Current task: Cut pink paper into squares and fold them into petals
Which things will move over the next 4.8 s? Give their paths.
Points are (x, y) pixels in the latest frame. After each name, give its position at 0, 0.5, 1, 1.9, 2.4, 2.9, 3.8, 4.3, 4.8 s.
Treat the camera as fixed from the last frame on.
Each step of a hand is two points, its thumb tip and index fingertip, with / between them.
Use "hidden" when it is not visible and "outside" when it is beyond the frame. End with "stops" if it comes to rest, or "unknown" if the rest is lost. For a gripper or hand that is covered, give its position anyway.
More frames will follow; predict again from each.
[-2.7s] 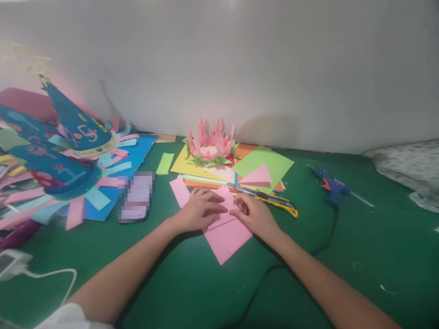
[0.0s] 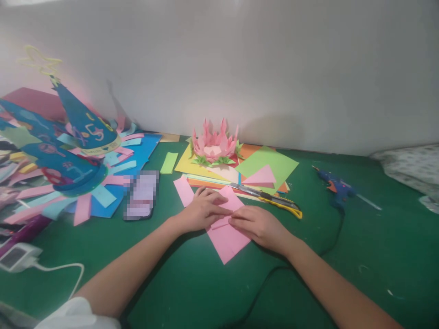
left hand: (221, 215)/(232, 215) (221, 215)/(232, 214) (222, 214)/(233, 214) (223, 216)/(231, 215) (222, 215)/(229, 216) (220, 215)/(229, 217) (219, 215)/(231, 216) (223, 219)/(232, 215) (225, 225)/(229, 204)
right hand: (238, 226)/(228, 224) (238, 226)/(229, 224) (240, 229)/(231, 226) (235, 231)/(225, 229) (225, 235)/(217, 234) (223, 236)/(211, 231) (236, 231)/(227, 231) (262, 207)/(257, 209) (262, 200)/(255, 192)

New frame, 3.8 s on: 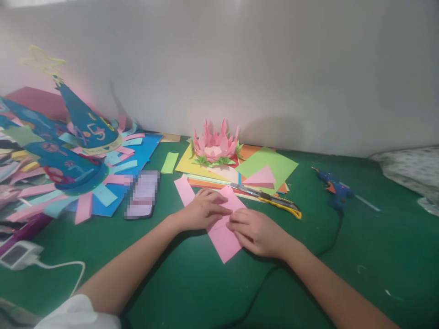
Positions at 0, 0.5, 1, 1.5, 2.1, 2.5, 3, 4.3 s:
yellow utility knife: (270, 198) (262, 195) (262, 199) (261, 199) (271, 208) (270, 209) (265, 212) (260, 216)
left hand: (219, 214)/(231, 216) (223, 219)/(232, 214) (225, 224)/(229, 204) (225, 223)/(226, 210) (223, 214)/(236, 211) (223, 212)/(237, 210) (223, 211)/(236, 210) (216, 214)/(233, 213)
right hand: (236, 230)/(226, 230) (262, 207)/(257, 209) (261, 200)/(255, 192) (264, 201)/(254, 193) (259, 210)/(246, 206) (259, 210)/(247, 206) (258, 212)/(245, 209) (250, 218)/(241, 213)

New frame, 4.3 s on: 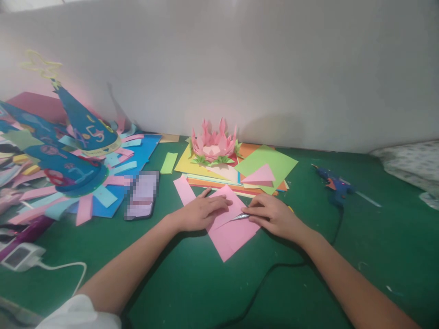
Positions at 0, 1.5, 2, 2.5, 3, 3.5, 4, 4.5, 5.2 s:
yellow utility knife: (259, 214) (251, 218) (247, 220) (252, 220) (257, 196) (263, 200) (263, 200) (263, 203) (261, 204)
folded pink paper piece: (227, 208) (226, 209) (226, 209) (227, 209) (225, 209) (217, 212) (220, 217) (234, 218) (258, 171)
left hand: (216, 213)/(233, 212) (213, 215)/(232, 212) (212, 215)/(232, 212) (220, 216)/(232, 210) (224, 228)/(233, 207) (200, 192)/(204, 188) (208, 196)/(219, 194) (219, 203)/(220, 188) (218, 203)/(216, 189)
right hand: (250, 217)/(241, 212) (247, 221)/(236, 216) (246, 223)/(237, 220) (253, 220)/(243, 215) (254, 200)/(248, 189) (240, 220)/(229, 205) (238, 224)/(229, 213) (245, 211)/(239, 209) (253, 203)/(245, 190)

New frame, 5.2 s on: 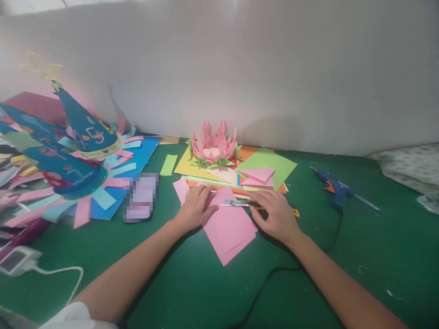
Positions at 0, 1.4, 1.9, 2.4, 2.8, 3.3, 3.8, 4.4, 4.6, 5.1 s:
yellow utility knife: (261, 207) (268, 200) stops
left hand: (218, 206)/(216, 192) (223, 212)/(225, 213) (223, 213)/(225, 213) (223, 213)/(223, 213) (223, 213)/(222, 214) (223, 213)/(222, 214) (221, 212)/(221, 211) (220, 211)/(219, 211) (220, 212)/(219, 210) (220, 212)/(220, 206)
right hand: (253, 206)/(245, 192) (247, 205)/(238, 195) (237, 215)/(227, 211) (238, 219)/(225, 216) (238, 223)/(224, 221) (236, 223)/(226, 223) stops

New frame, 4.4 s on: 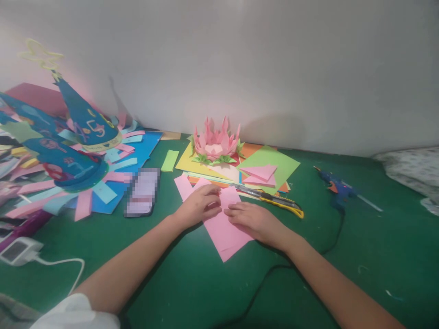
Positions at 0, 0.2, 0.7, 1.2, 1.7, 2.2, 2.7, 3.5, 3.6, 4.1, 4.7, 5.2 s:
left hand: (221, 208)/(221, 208) (221, 208)/(221, 207) (221, 209)/(222, 203) (222, 209)/(222, 204) (221, 210)/(224, 199) (221, 210)/(223, 199) (220, 209)/(221, 200) (225, 211)/(226, 198) (224, 211)/(226, 198) (228, 229)/(226, 197) (225, 216)/(227, 198) (226, 217)/(227, 198)

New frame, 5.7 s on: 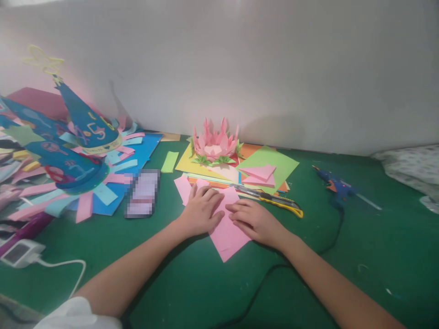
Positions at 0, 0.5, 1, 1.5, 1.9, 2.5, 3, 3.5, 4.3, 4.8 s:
pink paper sheet: (228, 223) (230, 224) (231, 223) (232, 222) (233, 222) (231, 221) (241, 198) (252, 203) (251, 208) (246, 222)
left hand: (224, 213)/(226, 198) (227, 217)/(228, 200) (228, 218)/(227, 199) (227, 219)/(229, 197) (226, 218)/(229, 209) (219, 198)/(222, 202) (213, 190)/(214, 192) (207, 186)/(209, 187) stops
right hand: (235, 221)/(228, 221) (235, 219)/(231, 220) (247, 215)/(246, 215) (240, 211)/(240, 206) (241, 211)/(241, 207) (243, 205)/(243, 210) (248, 206)/(249, 188) (256, 207)/(258, 207) (257, 216)/(255, 210) (256, 216)/(247, 219)

